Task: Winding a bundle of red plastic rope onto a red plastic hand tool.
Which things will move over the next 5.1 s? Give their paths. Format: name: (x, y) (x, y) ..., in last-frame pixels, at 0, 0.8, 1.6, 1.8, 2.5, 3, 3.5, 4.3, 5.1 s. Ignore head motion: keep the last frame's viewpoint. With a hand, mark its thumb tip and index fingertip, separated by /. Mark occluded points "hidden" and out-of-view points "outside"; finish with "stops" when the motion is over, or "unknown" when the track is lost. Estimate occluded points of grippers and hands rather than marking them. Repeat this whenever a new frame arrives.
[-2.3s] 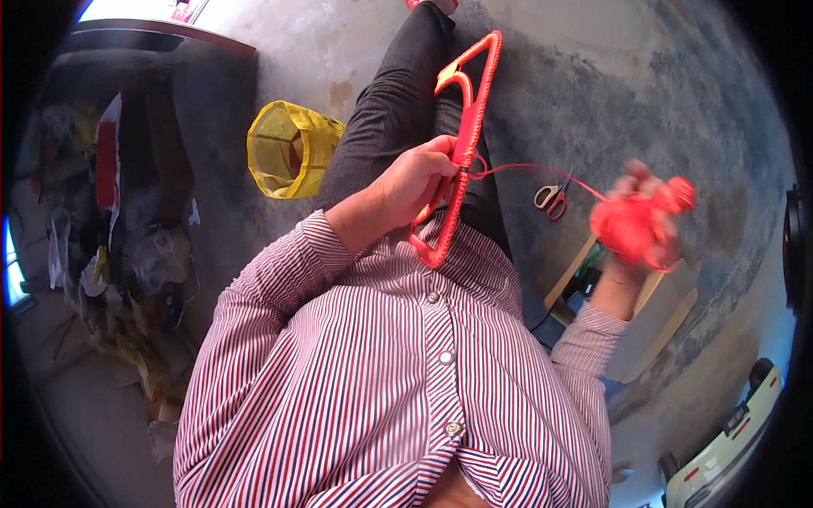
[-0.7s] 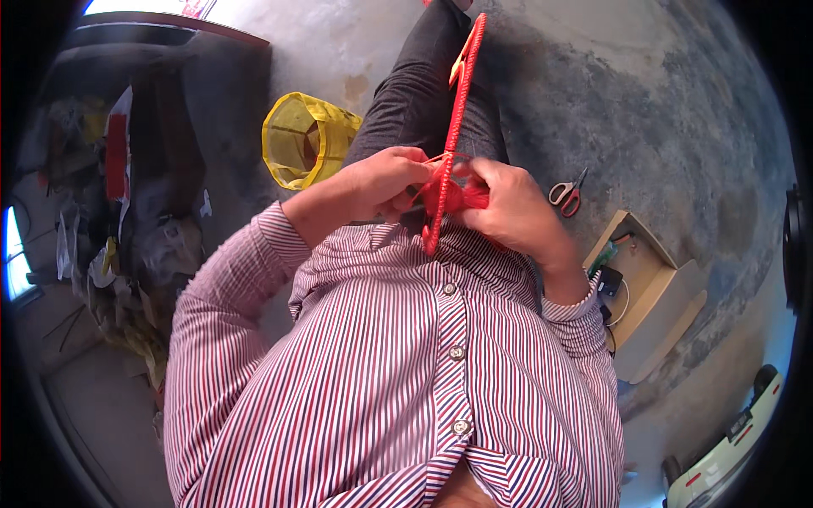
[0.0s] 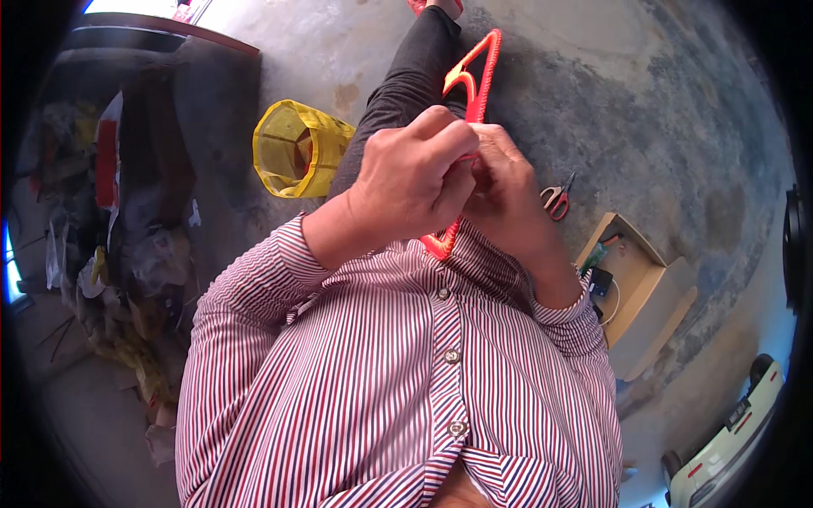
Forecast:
red rope-wrapped frame tool: (474, 118) (478, 136) (491, 139) (489, 140) (493, 146) (500, 145) (500, 142) (482, 142) (482, 142)
red plastic rope bundle: (473, 168) (634, 215) (533, 207) (538, 200) (533, 219) (515, 209) (549, 222) (344, 80) (499, 194)
left hand: (456, 157)/(460, 147) (465, 170)/(474, 136) (497, 163)/(507, 157) (498, 164)/(503, 160) (493, 163)/(494, 174) (498, 158)/(493, 176) (500, 173)/(502, 173) (304, 48)/(338, 29) (469, 195)/(474, 162)
right hand: (453, 188)/(462, 139) (651, 196)/(635, 171) (522, 186)/(521, 174) (526, 182)/(530, 179) (524, 191)/(527, 183) (496, 183)/(498, 180) (543, 195)/(541, 189) (574, 223)/(527, 184) (529, 206)/(528, 172)

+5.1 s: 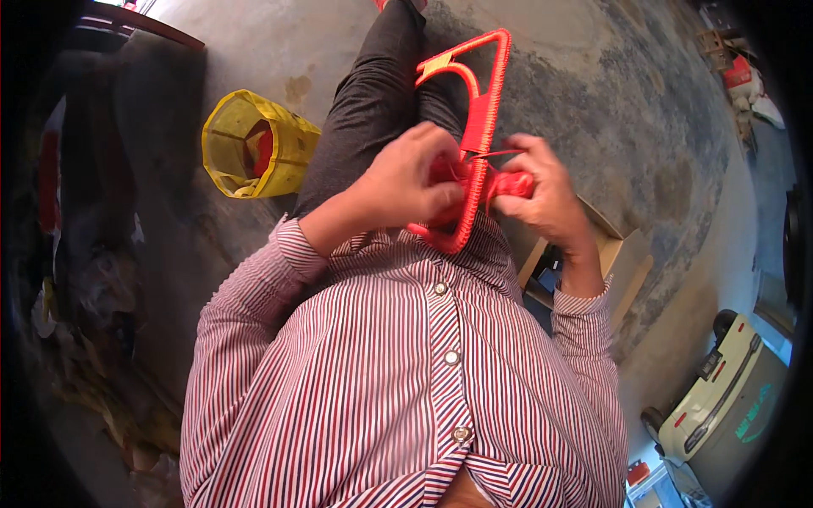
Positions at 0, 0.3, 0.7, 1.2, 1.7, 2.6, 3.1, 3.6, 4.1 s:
red rope-wrapped frame tool: (479, 130) (471, 129) (467, 129) (478, 131) (457, 112) (449, 117) (466, 124) (474, 124) (474, 126)
red plastic rope bundle: (476, 184) (636, 166) (670, 238) (552, 199) (657, 294) (650, 179) (641, 141) (506, 206) (655, 225)
left hand: (447, 186)/(450, 151) (455, 154)/(468, 139) (458, 159)/(475, 145) (469, 160)/(481, 147) (491, 167)/(510, 138) (436, 155)/(443, 142) (444, 143)/(447, 123) (445, 166)/(448, 116) (465, 157)/(473, 139)
right hand: (505, 194)/(504, 161) (665, 194)/(662, 144) (693, 250)/(687, 210) (565, 179)/(539, 175) (702, 312)/(681, 279) (470, 176)/(479, 135) (701, 174)/(679, 126) (505, 191)/(492, 168) (671, 204)/(670, 209)

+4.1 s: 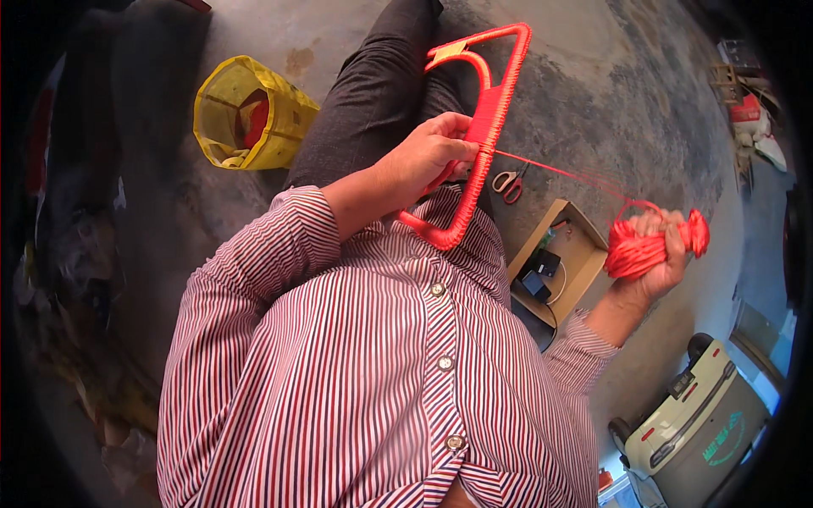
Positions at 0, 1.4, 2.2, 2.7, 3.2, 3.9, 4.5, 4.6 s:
red plastic rope bundle: (652, 245) (427, 199) (678, 248) (508, 198) (542, 304) (517, 247) (432, 160) (449, 162)
left hand: (475, 152)/(484, 136) (412, 199)/(408, 176) (474, 151)/(483, 142) (482, 148)/(485, 145) (487, 151)/(489, 144) (439, 92)/(441, 80) (436, 148)/(438, 124) (453, 163)/(461, 131)
right hand: (670, 227)/(668, 231) (466, 209)/(456, 182) (697, 249)/(691, 190) (517, 179)/(515, 167) (590, 316)/(609, 264) (549, 266)/(524, 236) (493, 176)/(504, 144) (486, 176)/(505, 130)

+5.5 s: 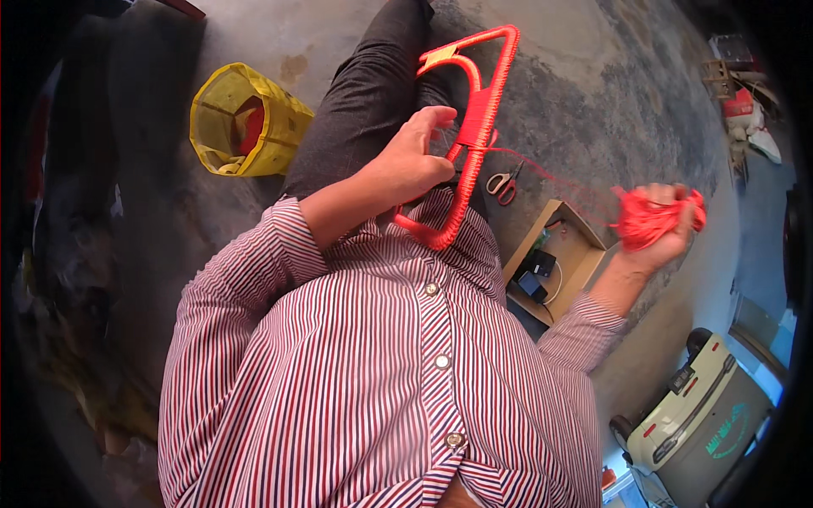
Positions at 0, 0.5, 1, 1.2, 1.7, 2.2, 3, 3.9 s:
red rope-wrapped frame tool: (478, 123) (480, 126) (450, 120) stops
red plastic rope bundle: (656, 216) (546, 192) (555, 210) (485, 189) (373, 152) (384, 168) (436, 175) (396, 209)
scissors with red and beige handles: (506, 184) (506, 184) (506, 184) (506, 184) (504, 185) (500, 185) (514, 173) (470, 206)
left hand: (451, 162)/(453, 117) (469, 149)/(472, 141) (495, 201)/(494, 139) (480, 203)/(494, 167) (362, 136)/(390, 133) (404, 196)/(399, 162) (439, 201)/(448, 180) (410, 226)/(415, 203)
right hand: (688, 215)/(677, 187) (546, 174)/(545, 164) (587, 202)/(556, 160) (491, 228)/(517, 152) (494, 196)/(492, 202) (491, 190)/(499, 197) (506, 178)/(502, 176) (495, 239)/(451, 234)

